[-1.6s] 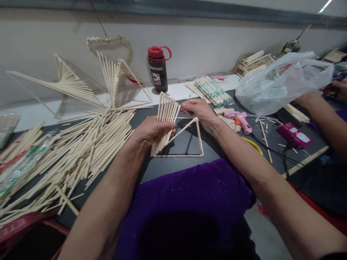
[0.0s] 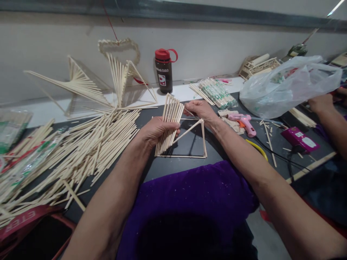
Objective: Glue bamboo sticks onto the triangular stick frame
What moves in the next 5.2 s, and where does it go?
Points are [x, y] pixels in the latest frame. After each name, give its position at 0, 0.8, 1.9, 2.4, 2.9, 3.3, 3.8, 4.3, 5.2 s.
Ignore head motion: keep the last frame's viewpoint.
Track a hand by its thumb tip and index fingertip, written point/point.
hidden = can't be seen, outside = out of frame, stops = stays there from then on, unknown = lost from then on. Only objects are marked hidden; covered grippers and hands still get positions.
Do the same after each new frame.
left hand: [182, 127]/[178, 126] [182, 126]/[177, 126] [178, 134]/[178, 135] [176, 137]/[176, 139] [176, 139]/[175, 137] [176, 138]/[176, 139] [176, 138]/[176, 139] [176, 138]/[176, 139] [179, 137]/[178, 138]
right hand: [184, 104]/[187, 112] [184, 105]/[187, 113] [183, 107]/[188, 114] [183, 107]/[187, 113] [183, 107]/[187, 113] [183, 107]/[186, 112] [184, 107]/[184, 112] [183, 107]/[184, 108] [177, 105]/[181, 106]

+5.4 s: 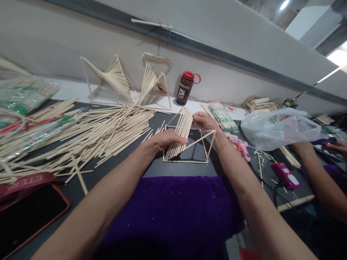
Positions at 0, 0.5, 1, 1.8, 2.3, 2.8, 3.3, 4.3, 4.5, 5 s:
pink hot glue gun: [241, 147] [241, 147] [241, 147] [241, 147] [241, 147] [241, 147] [241, 144] [270, 125] [278, 120] [236, 149]
left hand: [188, 143]/[186, 144] [188, 143]/[185, 145] [188, 139]/[185, 140] [189, 133]/[184, 135] [189, 136]/[184, 136] [194, 137]/[188, 136] [194, 138]/[188, 135] [195, 138]/[190, 136] stops
right hand: [193, 117]/[194, 119] [192, 117]/[194, 118] [205, 110]/[207, 115] [210, 118]/[208, 131] [195, 143]/[194, 144] [196, 145]/[197, 145] [248, 153]/[246, 155] unknown

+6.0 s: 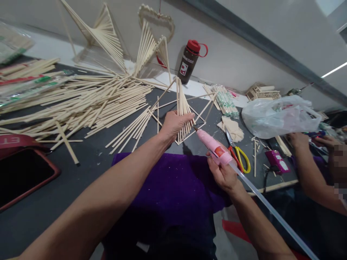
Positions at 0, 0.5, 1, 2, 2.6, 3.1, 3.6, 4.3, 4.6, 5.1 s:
pink hot glue gun: [215, 149] [210, 147] [208, 146] [209, 148] [208, 148] [253, 129] [240, 126] [242, 129] stops
right hand: [210, 159]/[208, 153] [208, 157]/[209, 141] [207, 156]/[212, 140] [209, 157]/[212, 141] [208, 156]/[211, 140] [241, 139]/[245, 131] [238, 128]/[240, 132] [196, 125]/[194, 126] stops

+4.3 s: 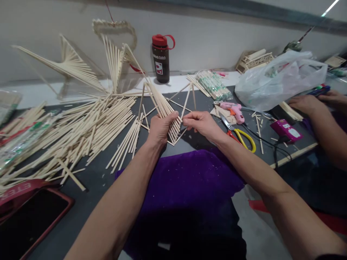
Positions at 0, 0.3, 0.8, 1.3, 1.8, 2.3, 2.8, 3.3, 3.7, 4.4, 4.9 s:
right hand: [183, 122]/[182, 123] [183, 122]/[182, 123] [183, 122]/[182, 124] [183, 122]/[182, 124] [182, 122]/[182, 124] [182, 123]/[182, 125] [182, 123]/[181, 125] [182, 123]/[182, 125] [183, 122]/[182, 126] [182, 125]/[181, 127] [198, 110]/[199, 113]

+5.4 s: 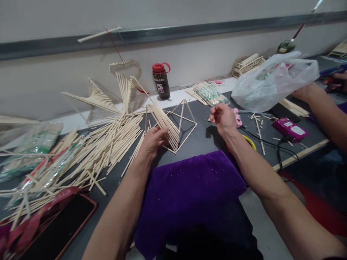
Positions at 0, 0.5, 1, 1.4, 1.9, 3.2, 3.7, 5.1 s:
triangular bamboo stick frame: [170, 124] [171, 125] [172, 127] [173, 123] [181, 125] [180, 130] stops
left hand: [170, 129]/[169, 130] [180, 147]/[175, 145] [179, 149]/[177, 146] [175, 142]/[172, 144] [174, 139]/[172, 140] [177, 113]/[177, 114] stops
right hand: [217, 105]/[217, 110] [264, 78]/[257, 92] [204, 119]/[202, 114] [199, 124]/[194, 119] [203, 134]/[197, 129] [184, 109]/[181, 110] [183, 108]/[183, 113] [183, 110]/[183, 114]

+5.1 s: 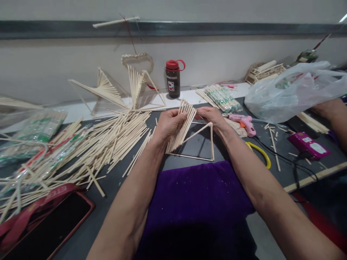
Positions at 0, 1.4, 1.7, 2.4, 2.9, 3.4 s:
left hand: [190, 115]/[190, 116] [190, 130]/[189, 130] [190, 128]/[188, 130] [158, 142]/[158, 142] [145, 145]/[145, 147] [138, 143]/[137, 146]
right hand: [196, 111]/[195, 116] [196, 112]/[194, 114] [201, 107]/[200, 108] [209, 110]/[209, 114] [201, 117]/[199, 118] [199, 120]/[197, 120]

